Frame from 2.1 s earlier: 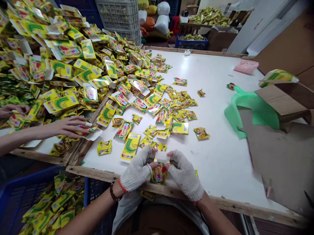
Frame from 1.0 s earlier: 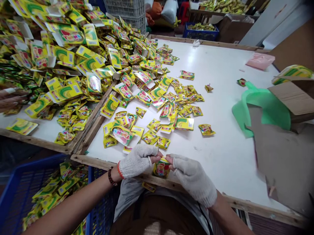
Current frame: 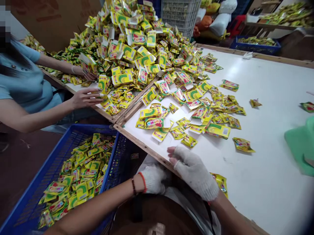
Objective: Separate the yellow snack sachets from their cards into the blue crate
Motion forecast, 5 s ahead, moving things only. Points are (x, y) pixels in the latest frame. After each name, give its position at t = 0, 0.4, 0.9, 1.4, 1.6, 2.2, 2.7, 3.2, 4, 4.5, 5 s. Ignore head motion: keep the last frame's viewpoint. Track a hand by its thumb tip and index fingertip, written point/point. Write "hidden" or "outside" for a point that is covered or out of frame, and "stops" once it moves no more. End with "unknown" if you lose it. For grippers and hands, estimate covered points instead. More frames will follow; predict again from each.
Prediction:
yellow snack box: (154, 123) (158, 122) (191, 152) (191, 163) (191, 164) (192, 168) hidden hidden hidden hidden hidden
yellow snack box: (161, 133) (161, 133) (161, 133) (161, 133) (161, 133) (161, 133) (173, 130) (188, 158) (186, 160) (184, 162) hidden
yellow snack box: (150, 112) (150, 112) (150, 112) (150, 112) (150, 112) (150, 112) (150, 112) (150, 112) (150, 112) (150, 112) (169, 134)
left hand: (173, 190)/(173, 187) (160, 124)/(161, 120) (191, 148)/(190, 138) (196, 154)/(197, 151) (196, 154)/(197, 153) (197, 165)/(196, 168) (128, 135)/(134, 128) (188, 153)/(186, 144) (192, 149)/(191, 153) (178, 155)/(183, 152) unknown
right hand: (173, 157)/(167, 149) (165, 127)/(159, 119) (205, 154)/(212, 149) (208, 158)/(205, 151) (207, 160)/(201, 152) (208, 173)/(199, 160) (185, 140)/(180, 133) (206, 153)/(204, 148) (197, 154)/(191, 150) (197, 165)/(189, 153) (157, 164)/(155, 153)

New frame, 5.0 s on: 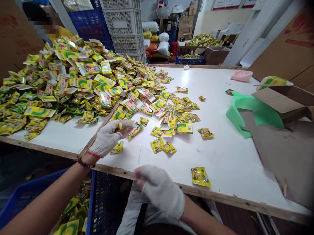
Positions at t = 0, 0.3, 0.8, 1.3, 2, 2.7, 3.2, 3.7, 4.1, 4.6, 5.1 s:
yellow snack box: (146, 149) (162, 160) (161, 165) (159, 166) (158, 168) hidden hidden hidden hidden hidden hidden
yellow snack box: (135, 131) (135, 131) (135, 131) (135, 131) (135, 131) (158, 145) (163, 160) (163, 166) (163, 167) (164, 170) hidden
right hand: (136, 189)/(131, 177) (171, 161)/(173, 154) (167, 164)/(163, 157) (164, 158)/(158, 155) (168, 167)/(159, 158) (155, 168)/(156, 145) (160, 163)/(162, 149) (171, 159)/(168, 156) (169, 157)/(165, 155) (172, 174)/(162, 163) (187, 131)/(182, 128)

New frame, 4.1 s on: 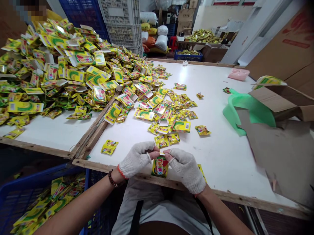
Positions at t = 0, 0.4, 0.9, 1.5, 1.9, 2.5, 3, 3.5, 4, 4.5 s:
yellow snack box: (182, 126) (182, 126) (186, 123) (170, 157) (160, 160) (160, 165) (160, 165) (160, 165) (160, 165) (164, 161)
bunch of yellow snack sachets: hidden hidden hidden (174, 138) (174, 138) (180, 140) (178, 140) (177, 140) (168, 141) (186, 159)
left hand: (160, 153)/(160, 155) (157, 167)/(162, 166) (97, 176)/(106, 161) (167, 156)/(162, 148) (159, 152)/(162, 146) (144, 143)/(144, 146) (114, 109)/(114, 111) (133, 105)/(131, 103) (159, 134)/(165, 133) (160, 166)/(165, 156)
right hand: (167, 155)/(162, 153) (169, 171)/(160, 161) (185, 128)/(180, 125) (176, 161)/(179, 151) (174, 162)/(173, 155) (176, 144)/(180, 138) (178, 140)/(181, 142) (179, 140)/(177, 138) (166, 141)/(166, 138) (187, 157)/(184, 155)

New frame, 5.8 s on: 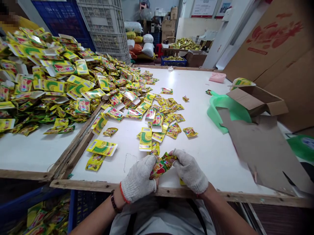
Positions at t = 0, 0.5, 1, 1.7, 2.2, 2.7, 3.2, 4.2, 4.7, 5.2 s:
yellow snack box: (158, 169) (156, 168) (158, 168) (156, 173) (155, 174) (156, 177) hidden hidden hidden hidden
yellow snack box: (146, 138) (146, 138) (146, 138) (146, 138) (146, 138) (146, 138) (144, 135) (157, 174) (157, 176) (157, 181)
left hand: (155, 176)/(157, 165) (153, 173)/(156, 158) (154, 174)/(160, 159) (154, 168)/(155, 160) (152, 160)/(154, 163) (150, 180)/(155, 177) (137, 141)/(140, 140) (155, 165)/(158, 159) (156, 162)/(155, 167) (155, 177)/(157, 176)
right hand: (173, 161)/(167, 154) (166, 160)/(163, 158) (164, 168)/(160, 172) (164, 166)/(161, 162) (161, 162)/(157, 162) (164, 180)/(155, 171) outside/(94, 233) (165, 160)/(164, 157) (162, 165)/(157, 161) (166, 176)/(156, 169)

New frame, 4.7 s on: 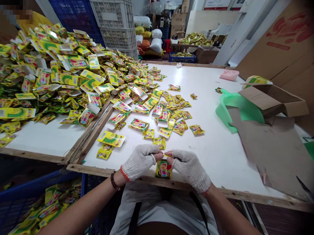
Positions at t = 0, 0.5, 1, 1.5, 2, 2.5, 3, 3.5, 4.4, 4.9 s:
yellow snack box: (111, 139) (111, 139) (111, 139) (124, 134) (160, 165) (157, 166) (157, 169) hidden hidden hidden
yellow snack box: (139, 125) (139, 125) (139, 125) (139, 125) (139, 125) (139, 125) (139, 125) (144, 126) (145, 125) (160, 158)
left hand: (163, 154)/(162, 160) (162, 168)/(164, 167) (147, 163)/(154, 154) (125, 138)/(129, 130) (157, 161)/(157, 157) (156, 155)/(159, 156) (153, 173)/(157, 175) (143, 130)/(141, 118) (143, 126)/(147, 125) (156, 152)/(151, 142)
right hand: (169, 158)/(164, 154) (172, 168)/(163, 161) (171, 161)/(165, 154) (146, 171)/(143, 162) (168, 160)/(165, 156) (164, 157)/(157, 157) (167, 174)/(157, 166) (118, 215)/(111, 197) (163, 143)/(159, 136) (165, 157)/(169, 143)

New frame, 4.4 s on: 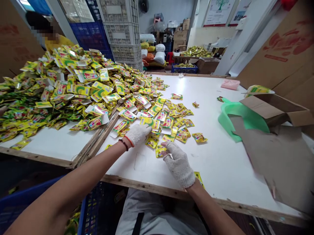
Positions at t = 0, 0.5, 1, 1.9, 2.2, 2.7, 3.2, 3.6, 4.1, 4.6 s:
yellow snack box: (149, 133) (162, 165) (161, 171) (160, 175) (106, 178) hidden hidden hidden hidden hidden
yellow snack box: (169, 138) (169, 138) (169, 138) (169, 138) (168, 139) (173, 164) (172, 173) stops
left hand: (146, 133)/(150, 132) (159, 159)/(154, 149) (160, 163)/(160, 157) (154, 179)/(163, 173) (121, 167)/(124, 161) (163, 168)/(159, 157) (169, 167)/(171, 165) (169, 166)/(170, 164) (170, 165)/(171, 167) (170, 164)/(168, 171)
right hand: (166, 150)/(162, 143) (167, 164)/(171, 150) (169, 162)/(166, 156) (170, 180)/(161, 171) (172, 147)/(167, 141) (180, 152)/(179, 157) (184, 172)/(180, 163) (181, 170)/(178, 167) (178, 166)/(174, 165) (182, 170)/(175, 166)

